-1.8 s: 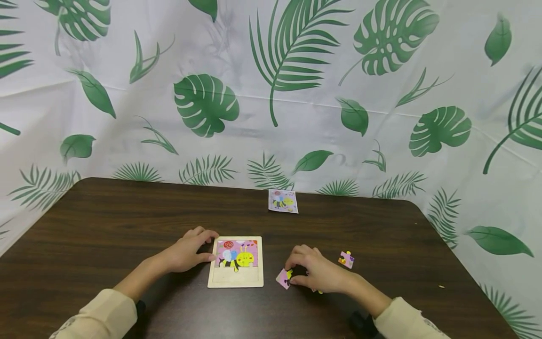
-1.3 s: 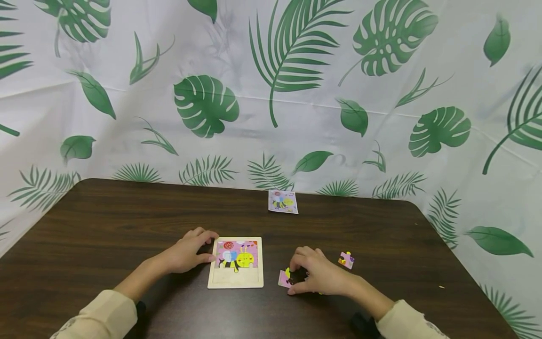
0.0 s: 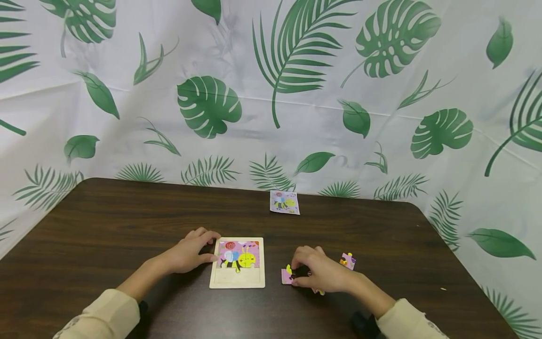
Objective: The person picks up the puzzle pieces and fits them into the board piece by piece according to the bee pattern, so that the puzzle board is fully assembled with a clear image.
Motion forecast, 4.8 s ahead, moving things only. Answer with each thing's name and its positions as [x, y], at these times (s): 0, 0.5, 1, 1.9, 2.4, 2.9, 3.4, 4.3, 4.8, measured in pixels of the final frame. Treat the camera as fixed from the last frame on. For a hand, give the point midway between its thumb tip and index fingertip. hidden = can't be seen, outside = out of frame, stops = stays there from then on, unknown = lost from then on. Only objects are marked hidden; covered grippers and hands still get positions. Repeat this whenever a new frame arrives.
pink corner puzzle piece with yellow and black bee tail: [287, 276] [284, 269] [266, 269] [238, 273] [225, 273] stops
right hand: [294, 278] [291, 270] [273, 270] [246, 275] [233, 275] [230, 276] stops

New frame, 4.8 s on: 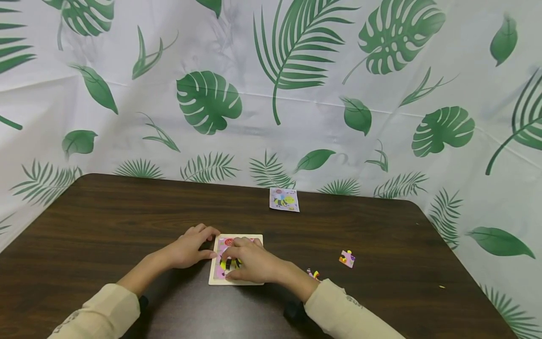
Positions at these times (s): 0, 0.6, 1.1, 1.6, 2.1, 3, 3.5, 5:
right hand: [227, 271] [227, 272] [229, 271] [245, 266] [273, 262] [315, 275] [316, 281] [317, 279]

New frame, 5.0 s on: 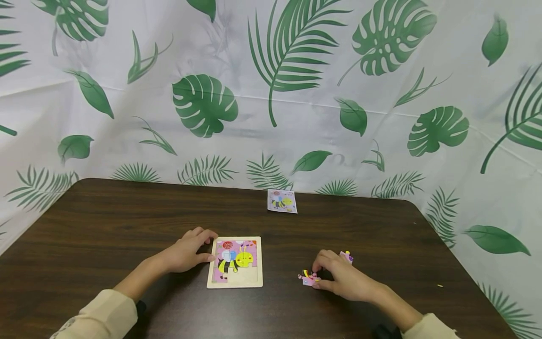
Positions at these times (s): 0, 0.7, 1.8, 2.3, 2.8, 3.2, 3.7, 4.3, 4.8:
pink edge puzzle piece with bee legs and side tabs: [309, 279] [306, 277] [273, 268] [253, 269] [238, 274] stops
right hand: [315, 280] [313, 278] [281, 268] [261, 269] [247, 275] stops

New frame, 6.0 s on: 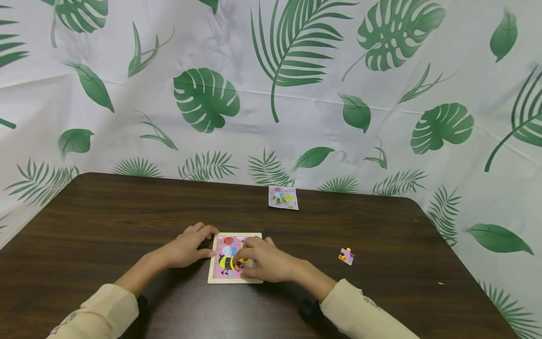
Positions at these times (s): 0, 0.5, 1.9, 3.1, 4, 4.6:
right hand: [240, 271] [239, 272] [285, 259] [350, 259] [350, 258] [343, 258]

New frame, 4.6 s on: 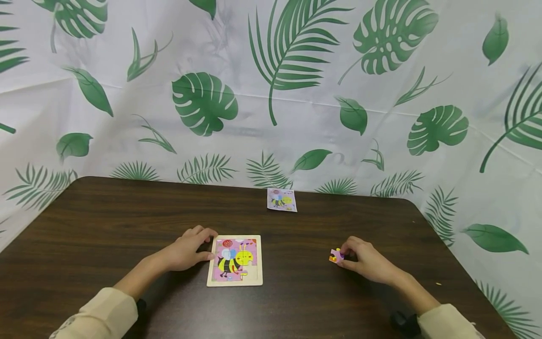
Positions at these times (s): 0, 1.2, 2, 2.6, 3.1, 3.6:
pink corner puzzle piece with orange honey pot: [337, 256] [286, 265] [251, 271] stops
right hand: [341, 259] [291, 268] [259, 274] [255, 275] stops

